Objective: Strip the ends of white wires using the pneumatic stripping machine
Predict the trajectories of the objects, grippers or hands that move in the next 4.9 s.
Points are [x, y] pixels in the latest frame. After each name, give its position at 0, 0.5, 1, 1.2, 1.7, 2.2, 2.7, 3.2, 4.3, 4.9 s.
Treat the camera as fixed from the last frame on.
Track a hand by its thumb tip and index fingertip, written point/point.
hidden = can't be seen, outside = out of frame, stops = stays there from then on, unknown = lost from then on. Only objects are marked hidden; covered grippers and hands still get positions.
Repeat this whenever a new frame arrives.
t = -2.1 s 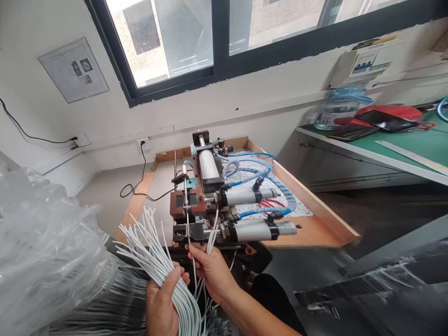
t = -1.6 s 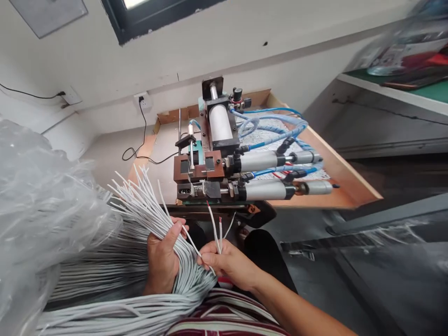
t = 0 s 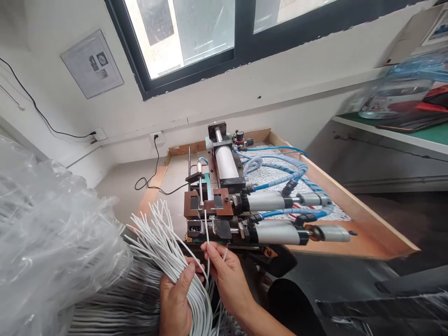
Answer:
large bundle of white wires: [178, 268] [175, 261] [178, 265] [173, 264] [174, 266] [173, 267] [173, 266] [174, 263] [166, 270] [175, 278]
small bunch of stripped white wires: [223, 261] [218, 254] [220, 258] [228, 265] [240, 292] [234, 282] [240, 284] [239, 282] [269, 321] hidden
left hand: [192, 265]/[193, 264] [192, 260]/[190, 259] [200, 268]/[196, 266] [185, 260]/[185, 256] [187, 260]/[187, 261] [188, 264]/[186, 262] [187, 264]/[187, 264] [187, 262]/[187, 262] [184, 264]/[179, 260] [193, 275]/[195, 274]
right hand: [206, 245]/[202, 250] [205, 235]/[201, 239] [199, 255]/[194, 259] [205, 255]/[203, 257] [215, 279]/[209, 282] [212, 273]/[209, 279] [217, 273]/[212, 275] [216, 271]/[211, 276] [248, 317]/[251, 328] [201, 258]/[196, 268]

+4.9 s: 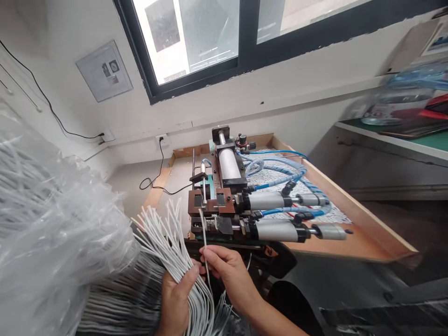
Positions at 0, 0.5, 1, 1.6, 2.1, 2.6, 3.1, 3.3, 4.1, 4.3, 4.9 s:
small bunch of stripped white wires: [206, 257] [210, 248] [218, 251] [219, 250] [225, 251] [222, 257] [228, 259] [225, 260] [232, 253] [230, 247] [225, 251]
left hand: [196, 265]/[198, 264] [195, 261]/[189, 258] [202, 266]/[199, 265] [204, 270]/[198, 270] [197, 265]/[194, 260] [197, 265]/[199, 266] [193, 261]/[193, 265] [191, 261]/[190, 261] [196, 257]/[194, 255] [197, 256]/[194, 251] [203, 261]/[198, 257]
right hand: [204, 249]/[199, 258] [207, 236]/[205, 244] [204, 244]/[201, 252] [204, 241]/[198, 248] [205, 242]/[206, 255] [202, 250]/[199, 261] [208, 251]/[203, 261] [205, 259]/[200, 263] [210, 243]/[208, 246] [209, 237]/[208, 243] [204, 247]/[201, 252]

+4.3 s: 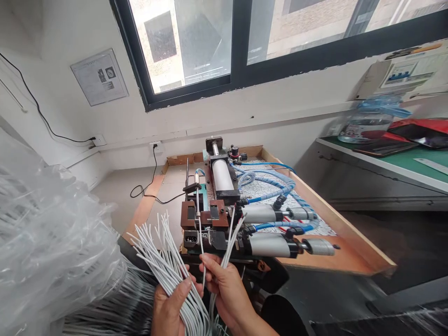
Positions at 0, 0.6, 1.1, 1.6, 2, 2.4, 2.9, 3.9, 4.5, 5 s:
large bundle of white wires: [174, 282] [175, 282] [171, 281] [170, 283] [171, 279] [172, 280] [173, 280] [174, 289] [167, 291] [171, 296]
small bunch of stripped white wires: [224, 265] [220, 271] [228, 270] [227, 273] [224, 260] [226, 275] [224, 260] [234, 299] outside outside
left hand: [190, 277]/[186, 270] [196, 282]/[191, 277] [194, 278]/[185, 272] [193, 279]/[185, 274] [193, 274]/[181, 270] [194, 277]/[187, 273] [191, 275]/[184, 269] [188, 281]/[186, 280] [183, 279]/[182, 276] [192, 289]/[186, 283]
right hand: [202, 255]/[201, 261] [198, 266]/[194, 272] [206, 262]/[201, 270] [204, 263]/[200, 272] [204, 248]/[202, 256] [200, 266]/[198, 276] [203, 248]/[201, 256] [204, 292]/[205, 306] outside outside

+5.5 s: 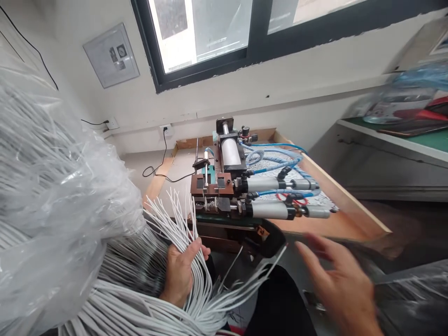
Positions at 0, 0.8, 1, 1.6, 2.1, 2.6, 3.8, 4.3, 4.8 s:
large bundle of white wires: [185, 245] [179, 232] [179, 231] [180, 232] [182, 227] [184, 227] [181, 234] [179, 233] [183, 243]
small bunch of stripped white wires: hidden [212, 222] [212, 225] [214, 226] [224, 217] [218, 220] [228, 229] [225, 229] [231, 278]
single white wire: hidden hidden hidden hidden hidden hidden [210, 223] [210, 227] [211, 274]
left hand: [198, 239]/[198, 238] [192, 228]/[192, 236] [191, 226]/[192, 232] [196, 230]/[194, 230] [196, 222]/[195, 225] [201, 223]/[201, 223] [195, 228]/[194, 230] [192, 227]/[193, 228] [199, 236]/[199, 231]
right hand: [298, 244]/[302, 235] [211, 217]/[209, 227] [210, 223]/[210, 236] [201, 222]/[199, 232] [209, 209]/[207, 218] [201, 217]/[199, 223] [207, 223]/[206, 234] [207, 224]/[211, 236] [213, 280]/[220, 298]

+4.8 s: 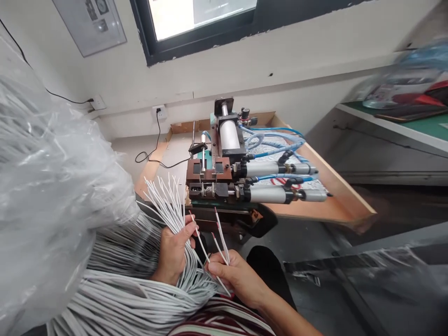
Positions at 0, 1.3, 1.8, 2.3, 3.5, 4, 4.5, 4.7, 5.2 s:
large bundle of white wires: [178, 229] [188, 233] [187, 231] [186, 231] [166, 209] [167, 208] [175, 217] [176, 218] [176, 220]
small bunch of stripped white wires: [226, 259] [219, 241] [229, 244] [224, 243] [222, 199] [223, 198] [225, 228] [226, 231] [227, 235]
single white wire: [206, 257] [211, 256] [213, 251] [210, 252] [191, 215] [193, 216] [201, 229] [202, 230] [202, 234]
left hand: [194, 222]/[194, 217] [207, 233]/[207, 233] [206, 232]/[206, 231] [206, 232]/[206, 231] [183, 202]/[179, 202] [185, 202]/[181, 201] [192, 211]/[192, 209] [193, 212]/[194, 211] [194, 216]/[194, 214]
right hand: [209, 263]/[216, 278] [210, 238]/[207, 249] [211, 242]/[212, 255] [210, 241]/[207, 256] [205, 193]/[206, 201] [206, 192]/[206, 200] [206, 228]/[206, 238] [206, 230]/[207, 241] [206, 235]/[208, 246]

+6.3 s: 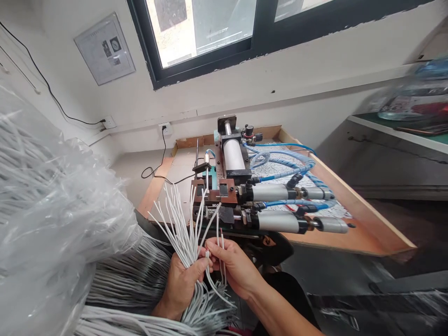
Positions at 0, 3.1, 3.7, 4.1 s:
large bundle of white wires: [188, 259] [193, 269] stops
single white wire: [210, 278] [209, 296] stops
red-handled scissors: hidden [246, 290] [242, 271] [235, 265]
left hand: [207, 258]/[209, 255] [213, 279]/[215, 271] [215, 276]/[211, 268] [213, 275]/[210, 266]
right hand: [207, 241]/[208, 255] [237, 296]/[241, 298] [223, 267]/[217, 252] [216, 260]/[217, 252]

